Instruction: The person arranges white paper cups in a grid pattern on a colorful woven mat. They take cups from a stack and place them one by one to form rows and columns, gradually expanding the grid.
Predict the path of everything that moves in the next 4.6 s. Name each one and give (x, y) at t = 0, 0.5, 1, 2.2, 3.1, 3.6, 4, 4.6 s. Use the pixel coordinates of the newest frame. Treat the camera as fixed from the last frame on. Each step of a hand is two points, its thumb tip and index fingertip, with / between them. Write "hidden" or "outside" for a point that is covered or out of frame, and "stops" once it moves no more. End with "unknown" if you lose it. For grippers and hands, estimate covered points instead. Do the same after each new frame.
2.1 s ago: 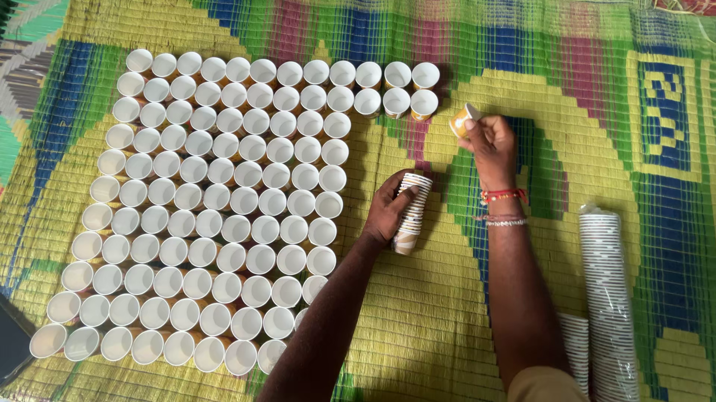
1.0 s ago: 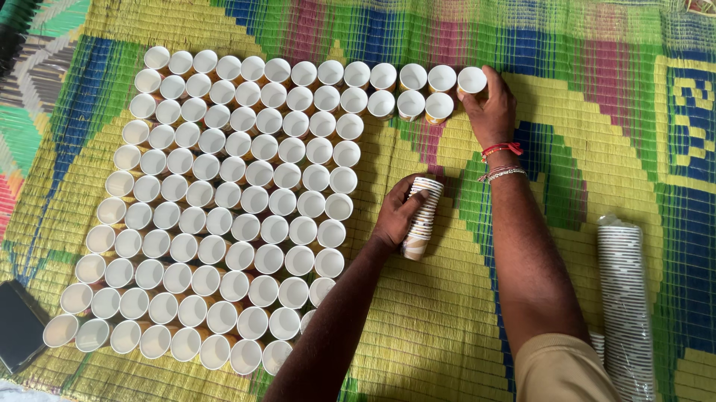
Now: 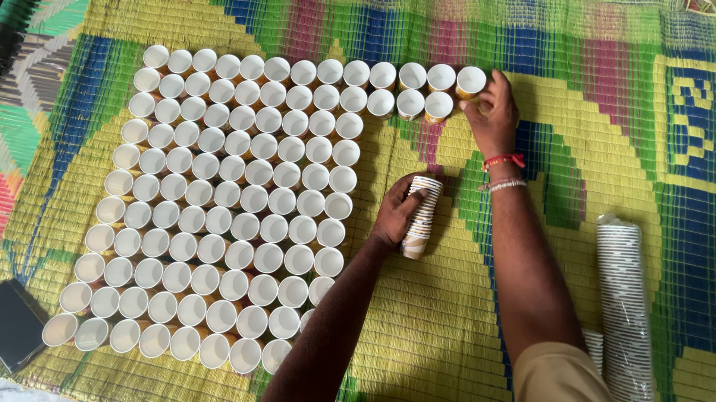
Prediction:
white paper cup: hidden hidden (424, 181) (438, 145) (378, 132) stops
left hand: (425, 191)/(426, 177) (425, 191)/(428, 173) (423, 191)/(428, 177) (424, 187)/(431, 179) (414, 197)/(420, 194) stops
right hand: (463, 105)/(496, 71) (454, 164)/(450, 155) (439, 186)/(432, 187) (451, 150)/(450, 148) (380, 149)/(388, 138) (377, 147)/(385, 136) (378, 150)/(386, 140) (381, 151)/(386, 128)

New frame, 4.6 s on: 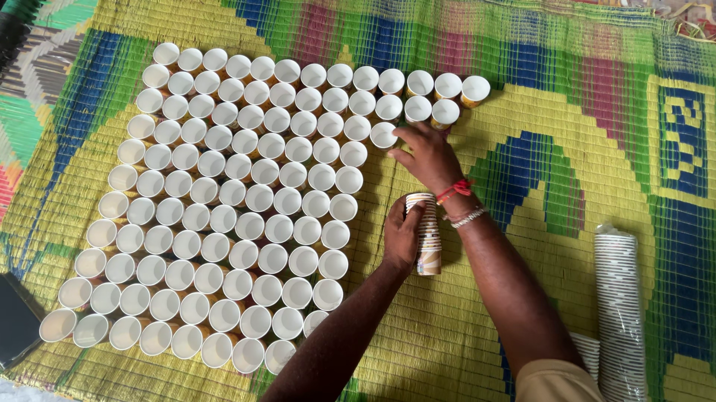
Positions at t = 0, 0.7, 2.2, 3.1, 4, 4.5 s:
short stack of paper cups: (426, 233) (432, 227) (413, 198) (416, 215) (415, 213) (413, 210)
white paper cup: hidden hidden hidden (431, 163) (418, 139) (415, 137)
left hand: (421, 202)/(426, 199) (429, 196)/(432, 190) (404, 171)/(383, 148) (419, 188)/(424, 173) (411, 184)/(397, 156) (411, 183)/(399, 156)
right hand: (388, 154)/(395, 132) (443, 165)/(434, 162) (438, 174)/(430, 162) (450, 165)/(442, 164) (416, 155)/(423, 146) (414, 153)/(423, 136)

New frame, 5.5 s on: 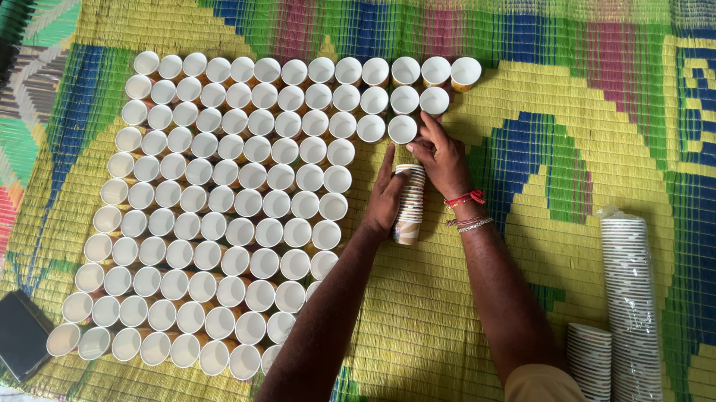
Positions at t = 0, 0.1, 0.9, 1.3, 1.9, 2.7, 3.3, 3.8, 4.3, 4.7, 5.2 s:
white paper cup: hidden hidden (414, 174) (419, 171) (442, 135) (433, 131) stops
left hand: (405, 176)/(393, 146) (405, 173)/(399, 152) (411, 175)/(413, 159) stops
right hand: (408, 147)/(424, 112) (411, 146)/(425, 113) (432, 176)/(424, 174) (435, 172)/(430, 175) (447, 145)/(452, 142) (425, 147)/(445, 124) (424, 145)/(445, 124) (424, 147)/(447, 129) (425, 147)/(447, 129) (445, 140)/(455, 138) (431, 175)/(422, 173)

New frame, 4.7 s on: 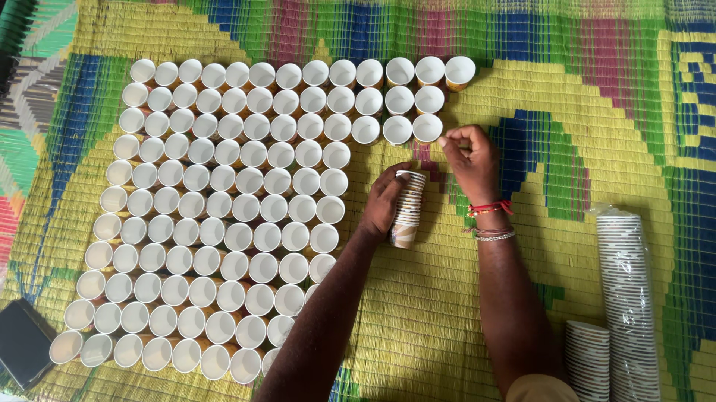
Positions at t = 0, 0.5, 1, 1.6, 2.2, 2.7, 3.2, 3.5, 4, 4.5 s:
white paper cup: hidden hidden (411, 175) (466, 116) (461, 101) (461, 100) (462, 99) (461, 98) stops
right hand: (441, 140)/(451, 138) (428, 175)/(419, 173) (427, 174)/(422, 178) (476, 130)/(477, 125) (460, 114)/(466, 109) (458, 112)/(465, 108) (458, 112)/(466, 108) (458, 114)/(465, 96) (457, 138)/(471, 114) (438, 175)/(428, 167)

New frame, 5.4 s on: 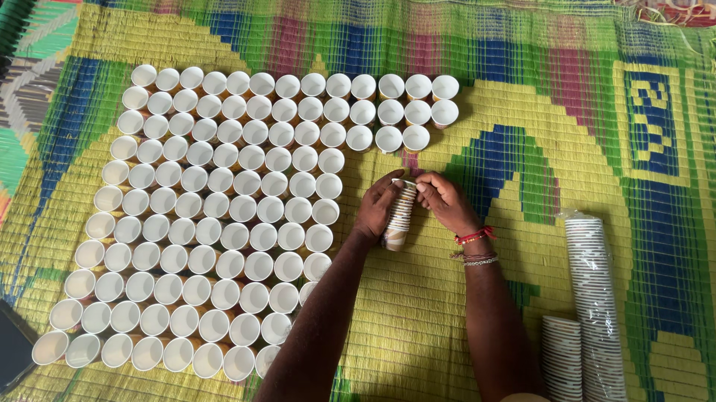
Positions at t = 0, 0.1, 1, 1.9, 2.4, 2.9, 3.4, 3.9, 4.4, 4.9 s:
short stack of paper cups: (398, 216) (398, 216) (406, 222) (389, 243) (390, 244) (390, 233) (394, 214) (394, 215) (397, 224) (399, 226)
white paper cup: (405, 184) (405, 185) (413, 160) (356, 161) stops
left hand: (398, 183)/(404, 173) (399, 183)/(405, 173) (402, 186)/(399, 178) (375, 208)/(374, 206) (376, 210)/(374, 207) (378, 197)/(372, 194) (367, 182)/(379, 173) (386, 192)/(392, 187) (394, 200)/(401, 203) (396, 201)/(400, 201)
right hand: (420, 187)/(415, 185) (419, 188)/(414, 186) (428, 169)/(427, 164) (361, 178)/(367, 165) (358, 180)/(361, 161) (397, 185)/(387, 167) (399, 239)/(390, 174) (407, 210)/(399, 172) (412, 197)/(406, 198) (407, 191)/(408, 190)

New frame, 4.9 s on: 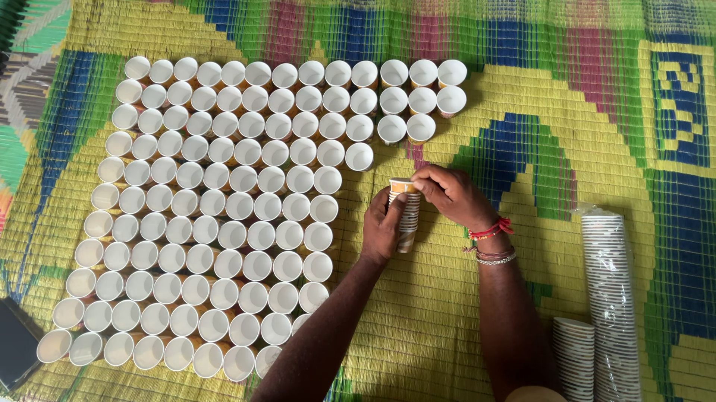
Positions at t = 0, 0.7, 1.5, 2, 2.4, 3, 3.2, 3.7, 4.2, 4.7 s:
white paper cup: (403, 186) (401, 157) (393, 158) stops
left hand: (403, 194)/(408, 194) (395, 192)/(403, 188) (390, 190)/(400, 187) (389, 190)/(400, 188) (389, 189)/(400, 187) (390, 190)/(401, 185) (391, 190)/(399, 182) (391, 191)/(401, 185) (397, 191)/(402, 182) (398, 193)/(402, 181)
right hand: (415, 184)/(416, 183) (409, 175)/(413, 168) (396, 175)/(402, 167) (393, 173)/(397, 165) (391, 174)/(395, 162) (413, 174)/(411, 164) (419, 186)/(413, 178) (417, 187)/(409, 182) (416, 192)/(411, 192) (416, 193)/(409, 186)

